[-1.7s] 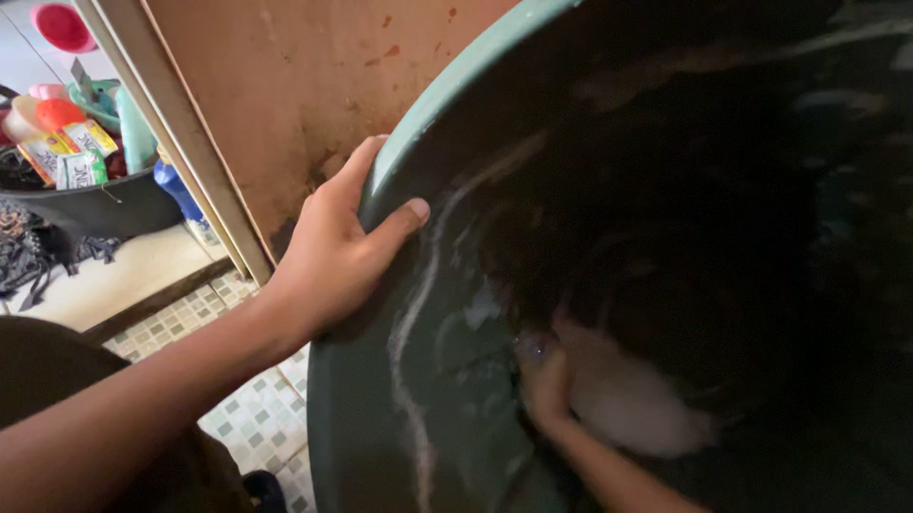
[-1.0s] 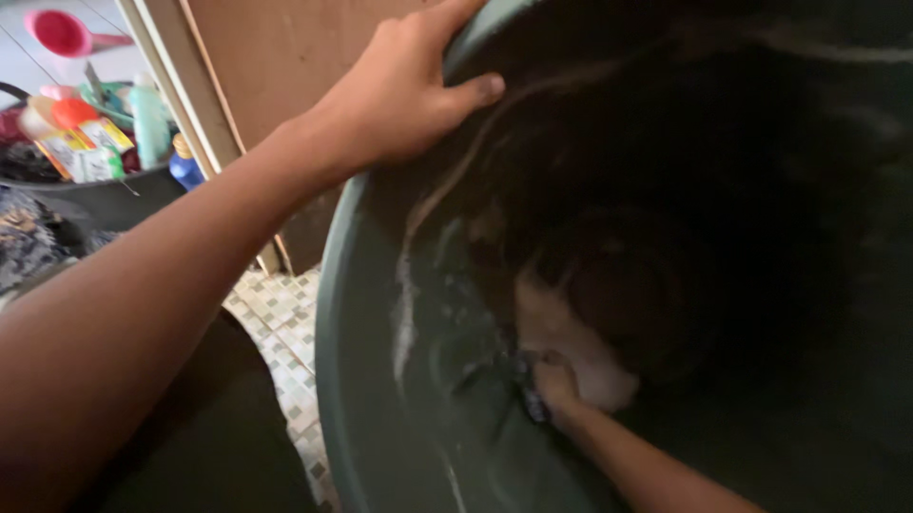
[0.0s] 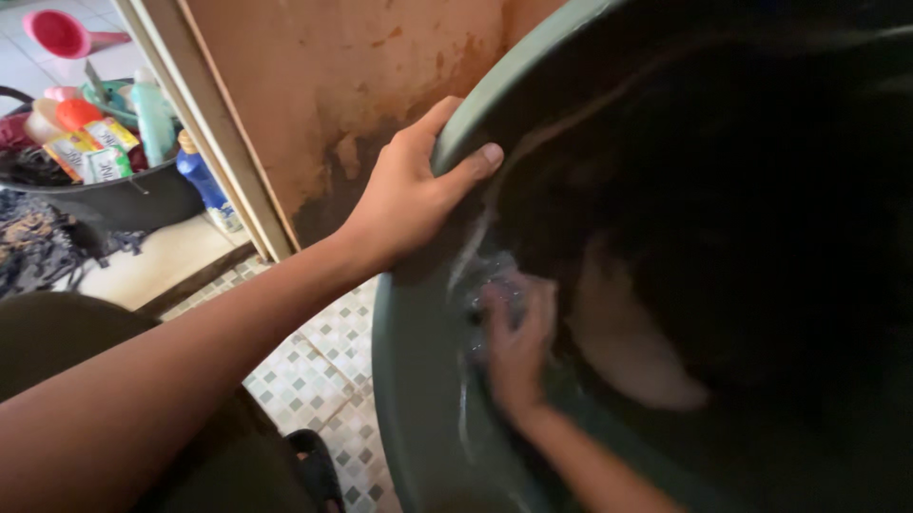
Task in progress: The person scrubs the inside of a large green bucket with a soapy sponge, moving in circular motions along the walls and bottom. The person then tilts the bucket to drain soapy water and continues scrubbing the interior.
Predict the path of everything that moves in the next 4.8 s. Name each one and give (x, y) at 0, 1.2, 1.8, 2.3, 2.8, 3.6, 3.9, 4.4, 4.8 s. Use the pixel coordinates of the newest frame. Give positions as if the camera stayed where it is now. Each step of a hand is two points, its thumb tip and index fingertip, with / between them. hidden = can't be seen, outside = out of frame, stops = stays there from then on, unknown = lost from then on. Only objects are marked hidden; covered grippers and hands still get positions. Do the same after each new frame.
large dark green bucket: (678, 264) (667, 264) (682, 270) (696, 276) (708, 278) (705, 275) (688, 272) (677, 271) (665, 279)
soapy steel wool scrubber: (501, 298) (492, 330) (527, 347) (514, 349) (501, 348) (508, 341) (523, 324) (503, 294) (471, 233)
left hand: (491, 156)/(480, 133) (437, 202)/(447, 170) (444, 210)/(453, 191) (453, 207)/(462, 185) (450, 202)/(461, 180) (450, 202)/(460, 181) (451, 203)/(461, 182) (446, 203)/(454, 181) (452, 200)/(459, 175)
right hand: (495, 298)/(507, 290) (496, 344)/(506, 343) (526, 333)/(529, 341) (516, 356)/(519, 342) (502, 339)/(507, 333) (505, 328)/(513, 324) (526, 295)/(532, 293) (501, 282)/(505, 280) (463, 250)/(473, 240)

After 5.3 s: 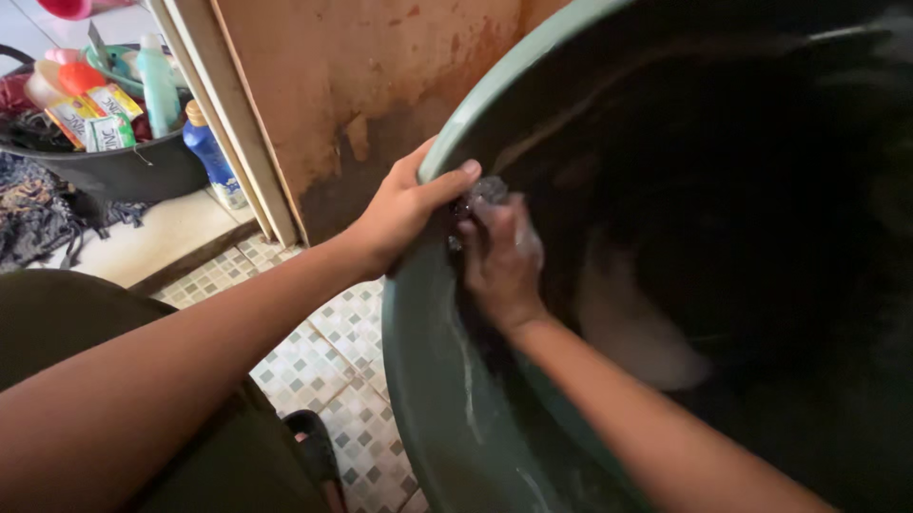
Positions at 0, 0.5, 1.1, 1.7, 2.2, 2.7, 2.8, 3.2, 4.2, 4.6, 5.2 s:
large dark green bucket: (682, 259) (704, 251) (726, 269) (758, 287) (758, 278) (763, 285) (760, 287) (754, 284) (697, 256) (688, 254) (676, 263)
soapy steel wool scrubber: (482, 202) (389, 322) (451, 158) (459, 140) (424, 185) (498, 95) (627, 27) (487, 104) (396, 331) (464, 403) (542, 353)
left hand: (472, 169)/(477, 149) (388, 116)/(474, 148) (398, 117)/(506, 147) (393, 114)/(499, 143) (386, 98)/(499, 130) (389, 90)/(504, 135) (389, 89)/(505, 131) (395, 83)/(505, 130) (478, 114)/(509, 77) (476, 131)/(492, 94) (494, 129)/(496, 89)
right hand: (462, 236)/(480, 215) (398, 364)/(383, 336) (448, 194)/(456, 188) (452, 172)/(464, 175) (414, 204)/(413, 195) (500, 135)/(500, 122) (597, 53)/(601, 49) (470, 149)/(475, 142) (402, 360)/(391, 342) (477, 416)/(476, 402) (536, 342)/(546, 350)

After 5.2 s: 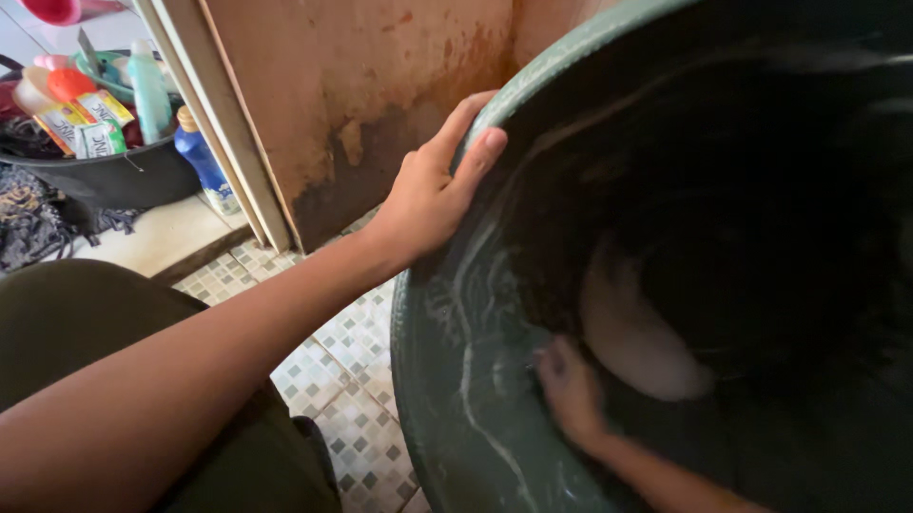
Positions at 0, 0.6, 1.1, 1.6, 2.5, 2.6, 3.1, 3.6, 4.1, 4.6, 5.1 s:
large dark green bucket: (682, 268) (670, 283) (673, 281) (670, 280) (675, 277) (671, 278) (668, 275) (666, 268) (660, 269) (658, 260) (666, 252)
soapy steel wool scrubber: (544, 362) (469, 291) (483, 321) (486, 382) (503, 370) (526, 353) (550, 347) (541, 354) (530, 357) (527, 364) (529, 368)
left hand: (499, 137)/(500, 98) (520, 130)/(519, 88) (519, 136)/(518, 94) (515, 132)/(513, 92) (506, 141)/(500, 105) (504, 139)/(500, 103) (501, 141)/(495, 107) (498, 138)/(492, 108) (498, 137)/(488, 101) (491, 140)/(486, 105) (487, 140)/(481, 110)
right hand: (538, 351)/(548, 359) (469, 314)/(484, 316) (477, 326)/(490, 313) (472, 382)/(485, 386) (506, 380)/(517, 375) (527, 358)/(533, 352) (541, 324)/(546, 329) (532, 325)/(543, 335) (527, 340)/(531, 331) (516, 346)/(523, 327) (520, 337)/(524, 325)

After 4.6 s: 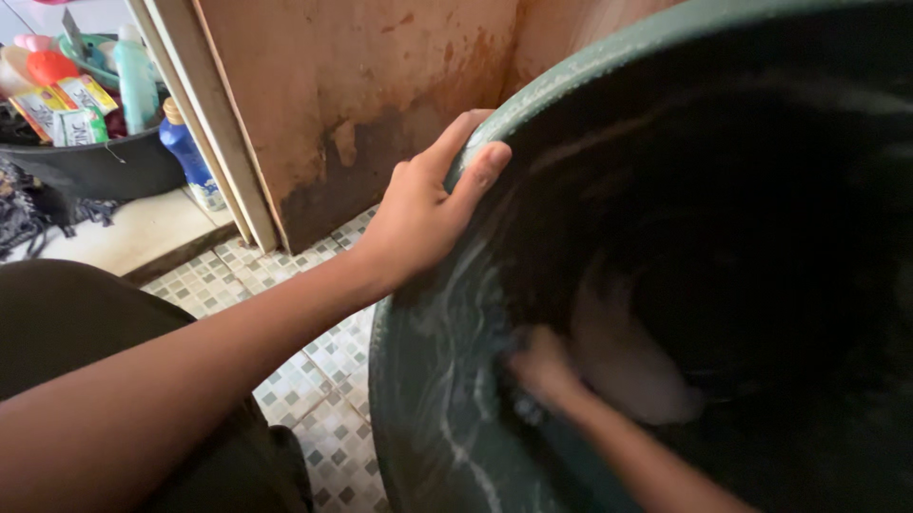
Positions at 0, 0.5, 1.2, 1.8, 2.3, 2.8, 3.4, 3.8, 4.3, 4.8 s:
large dark green bucket: (668, 282) (675, 274) (673, 268) (690, 259) (781, 280) (757, 295) (673, 261) (654, 240) (647, 225) (641, 230)
soapy steel wool scrubber: (519, 373) (521, 377) (545, 362) (563, 344) (604, 404) (587, 442) (541, 360) (539, 352) (547, 348) (531, 326)
left hand: (502, 149)/(496, 112) (497, 148)/(491, 117) (492, 145)/(487, 120) (503, 130)/(491, 111) (574, 101)/(542, 87) (570, 74)/(524, 36) (548, 111)/(558, 84) (520, 140)/(562, 7) (513, 141)/(555, 5) (519, 138)/(562, 0)
right hand: (509, 354)/(516, 335) (513, 345)/(518, 333) (538, 337)/(547, 328) (547, 326)/(554, 317) (599, 386)/(588, 390) (569, 424)/(562, 434) (529, 343)/(532, 338) (529, 350)/(532, 348) (529, 341)/(541, 340) (519, 322)/(521, 330)

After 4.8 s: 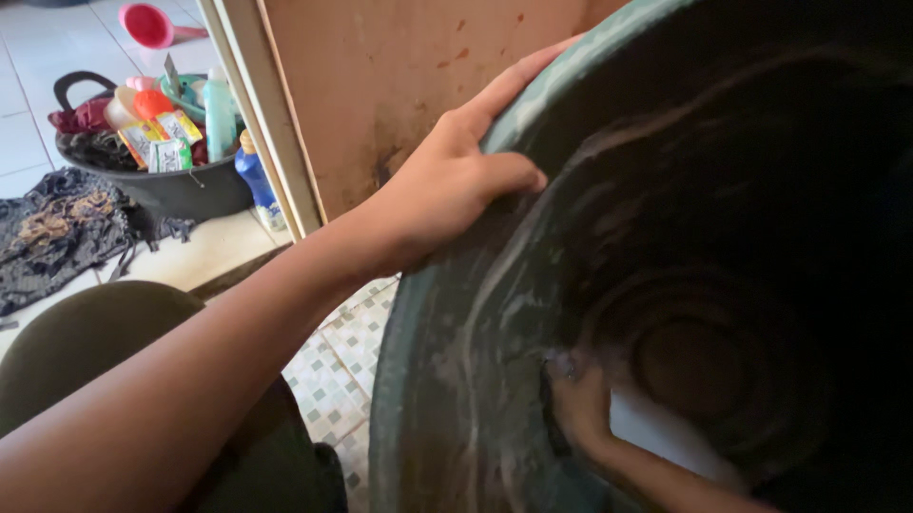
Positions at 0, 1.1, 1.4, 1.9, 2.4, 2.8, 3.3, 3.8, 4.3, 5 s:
large dark green bucket: (671, 282) (665, 287) (651, 283) (651, 286) (634, 285) (628, 286) (621, 281) (613, 274) (601, 262) (603, 265)
soapy steel wool scrubber: (562, 366) (503, 361) (543, 361) (515, 327) (541, 339) (541, 343) (554, 351) (554, 346) (520, 333) (535, 356)
left hand: (531, 180)/(577, 38) (512, 181)/(558, 47) (490, 181)/(520, 60) (496, 181)/(529, 57) (484, 187)/(519, 62) (480, 188)/(508, 70) (478, 179)/(498, 61) (465, 181)/(489, 65) (451, 173)/(477, 61) (452, 175)/(475, 68)
right hand: (549, 362)/(551, 370) (494, 366)/(498, 382) (529, 358)/(528, 364) (514, 347)/(516, 350) (534, 331)/(534, 333) (533, 336)/(539, 337) (549, 351)/(552, 335) (551, 349)/(555, 346) (521, 348)/(524, 344) (528, 353)/(536, 348)

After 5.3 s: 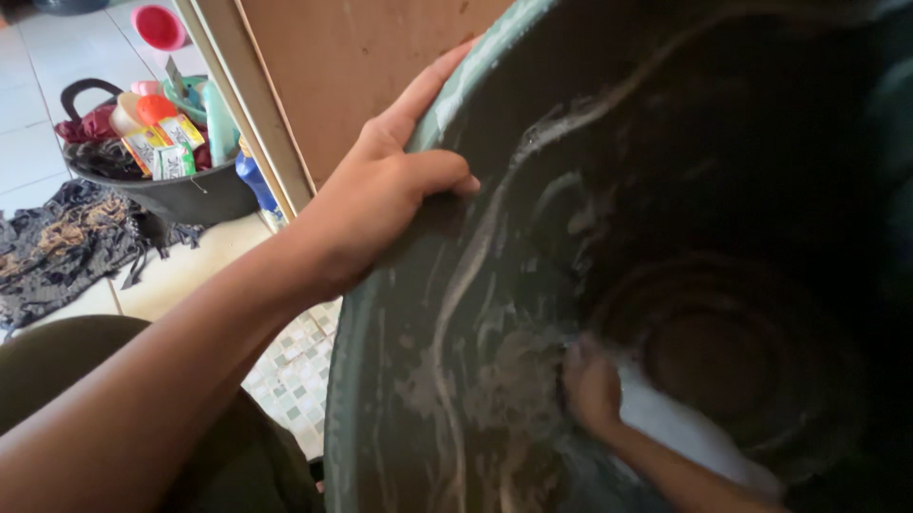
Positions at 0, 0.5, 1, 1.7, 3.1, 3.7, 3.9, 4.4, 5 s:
large dark green bucket: (649, 278) (650, 272) (648, 262) (642, 256) (714, 306) (721, 312) (733, 316) (782, 339) (818, 349)
soapy steel wool scrubber: (573, 356) (588, 357) (576, 328) (586, 344) (637, 402) (617, 381) (597, 395) (592, 421) (607, 415)
left hand: (465, 181)/(492, 44) (468, 178)/(493, 37) (466, 166)/(488, 18) (458, 167)/(480, 23) (513, 202)/(556, 26) (533, 188)/(570, 26) (550, 181)/(600, 22) (582, 189)/(645, 17) (573, 215)/(659, 26)
right hand: (572, 348)/(575, 352) (577, 353)/(589, 337) (576, 343)/(578, 341) (598, 327)/(605, 331) (624, 331)/(645, 314) (620, 398)/(630, 369) (602, 396)/(597, 388) (602, 414)/(599, 396) (617, 412)/(601, 388)

